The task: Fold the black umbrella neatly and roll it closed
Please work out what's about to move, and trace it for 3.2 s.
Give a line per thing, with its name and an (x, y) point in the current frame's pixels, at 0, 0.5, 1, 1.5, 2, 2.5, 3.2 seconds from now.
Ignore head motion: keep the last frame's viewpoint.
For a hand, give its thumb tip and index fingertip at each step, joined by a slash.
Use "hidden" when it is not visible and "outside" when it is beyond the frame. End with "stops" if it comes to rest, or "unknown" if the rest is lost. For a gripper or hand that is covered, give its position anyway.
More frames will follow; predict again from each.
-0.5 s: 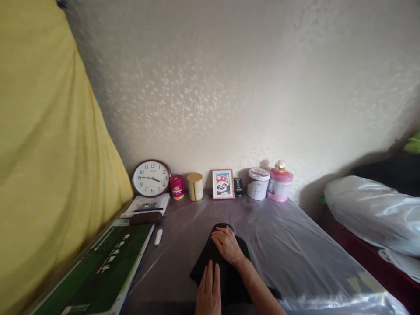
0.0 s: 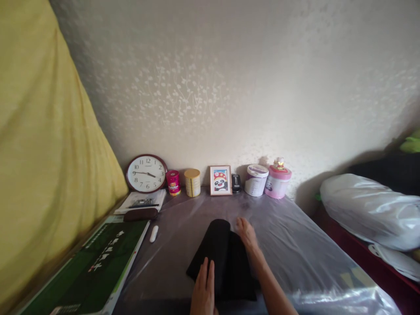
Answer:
left hand: (205, 301)/(212, 264) (205, 304)/(208, 259) (205, 313)/(210, 263) (205, 311)/(210, 270) (200, 308)/(204, 281) (206, 295)/(209, 266) (195, 288)/(207, 262)
right hand: (238, 221)/(233, 222) (244, 241)/(239, 239) (241, 229)/(236, 235) (214, 228)/(216, 223) (207, 243)/(204, 236) (206, 244)/(201, 242) (217, 223)/(214, 219)

